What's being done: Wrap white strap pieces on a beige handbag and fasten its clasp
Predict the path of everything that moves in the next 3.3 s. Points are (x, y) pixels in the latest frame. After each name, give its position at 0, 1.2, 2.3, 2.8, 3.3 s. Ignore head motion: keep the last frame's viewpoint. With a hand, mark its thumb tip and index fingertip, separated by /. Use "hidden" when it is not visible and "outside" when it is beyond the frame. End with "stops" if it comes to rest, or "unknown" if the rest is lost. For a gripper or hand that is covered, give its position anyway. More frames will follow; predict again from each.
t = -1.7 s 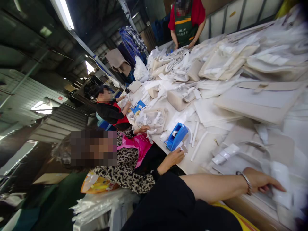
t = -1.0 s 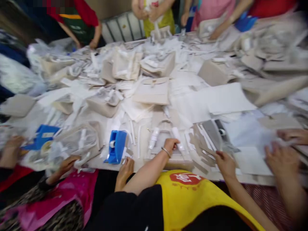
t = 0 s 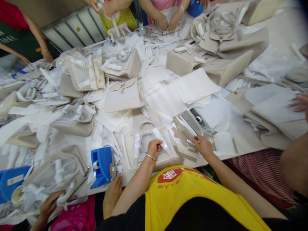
small cardboard-backed strip: (190, 136) (173, 132) (168, 139) stops
right hand: (195, 139)/(195, 138) (178, 139)/(173, 137) (173, 140)/(170, 136) (168, 141)/(166, 138) (168, 135)/(165, 137)

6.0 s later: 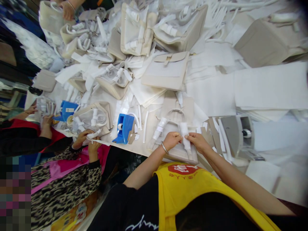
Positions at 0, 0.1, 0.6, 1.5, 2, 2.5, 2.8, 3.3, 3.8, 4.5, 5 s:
right hand: (186, 137)/(188, 141) (186, 137)/(188, 141) (187, 138)/(186, 141) (186, 140)/(184, 139) (185, 139)/(186, 142) (186, 138)/(185, 140) (185, 139)/(183, 141) (185, 139)/(183, 141) (186, 139)/(182, 140) (188, 138)/(185, 135) (189, 138)/(185, 135)

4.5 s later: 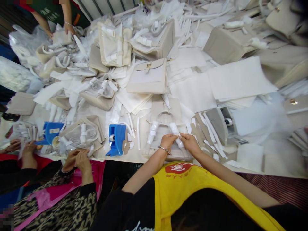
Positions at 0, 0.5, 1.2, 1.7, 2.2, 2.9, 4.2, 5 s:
piece of clear tape: hidden hidden hidden (245, 141) (240, 145) (241, 147) (181, 134) (181, 134)
right hand: (180, 137)/(177, 134) (181, 137)/(177, 134) (238, 133)/(237, 130) (247, 138)/(248, 139) (246, 149)/(244, 147) (246, 148)/(243, 148) (182, 135)/(184, 137) (183, 133)/(186, 136)

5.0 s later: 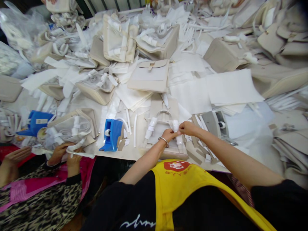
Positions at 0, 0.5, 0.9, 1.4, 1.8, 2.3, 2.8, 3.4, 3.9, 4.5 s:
right hand: (180, 131)/(183, 134) (183, 133)/(183, 135) (182, 134)/(184, 131) (184, 131)/(184, 129) (185, 136)/(180, 135) (184, 134)/(179, 132) (183, 136)/(181, 136) (183, 133)/(183, 134) (179, 133)/(178, 132) (184, 132)/(182, 132)

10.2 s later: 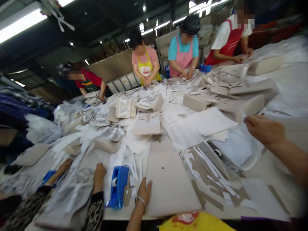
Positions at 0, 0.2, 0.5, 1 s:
beige handbag: (168, 180) (162, 184) (144, 199) (144, 199)
translucent white sheet: (236, 141) (195, 138) (150, 170) (158, 176)
left hand: (150, 182)/(146, 179) (147, 181)/(143, 177) (134, 176)/(140, 169) (145, 182)/(146, 180)
right hand: (242, 124)/(242, 123) (196, 140)/(195, 136) (158, 150)/(160, 145) unknown

